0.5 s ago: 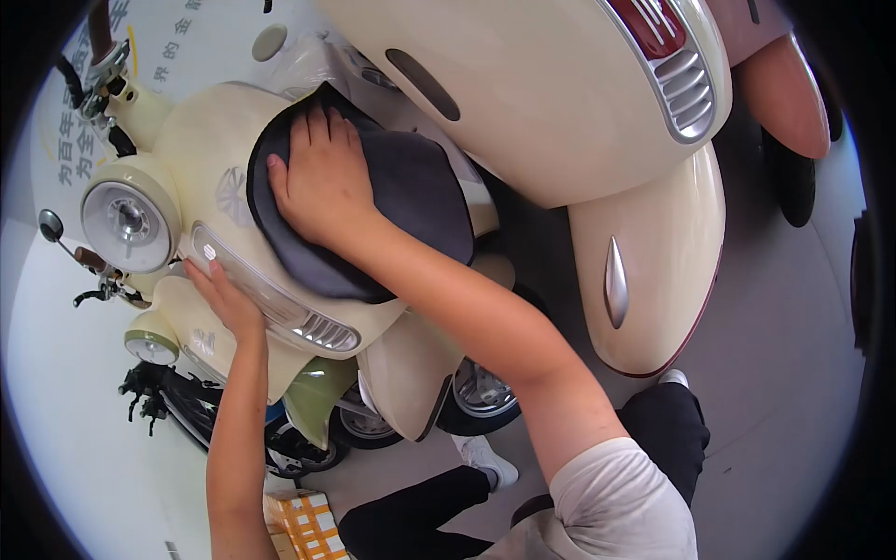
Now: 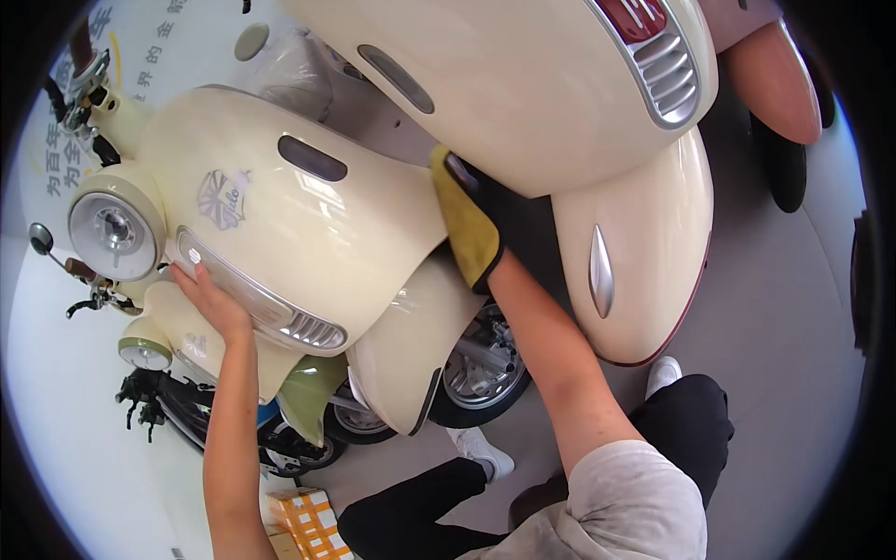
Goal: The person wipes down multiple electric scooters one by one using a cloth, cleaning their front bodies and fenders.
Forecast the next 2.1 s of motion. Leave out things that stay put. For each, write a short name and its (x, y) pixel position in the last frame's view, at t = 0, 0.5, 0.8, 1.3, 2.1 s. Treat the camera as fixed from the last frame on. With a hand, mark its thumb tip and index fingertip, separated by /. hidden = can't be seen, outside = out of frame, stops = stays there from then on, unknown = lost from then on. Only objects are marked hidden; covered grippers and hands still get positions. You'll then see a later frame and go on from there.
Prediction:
gray and yellow cleaning cloth: (468, 218) (434, 199) (284, 146) (371, 241) (489, 277)
right hand: (441, 183)/(435, 180) (396, 154)/(384, 154) (174, 155)/(192, 105) (303, 186)/(317, 129) (461, 237)/(446, 237)

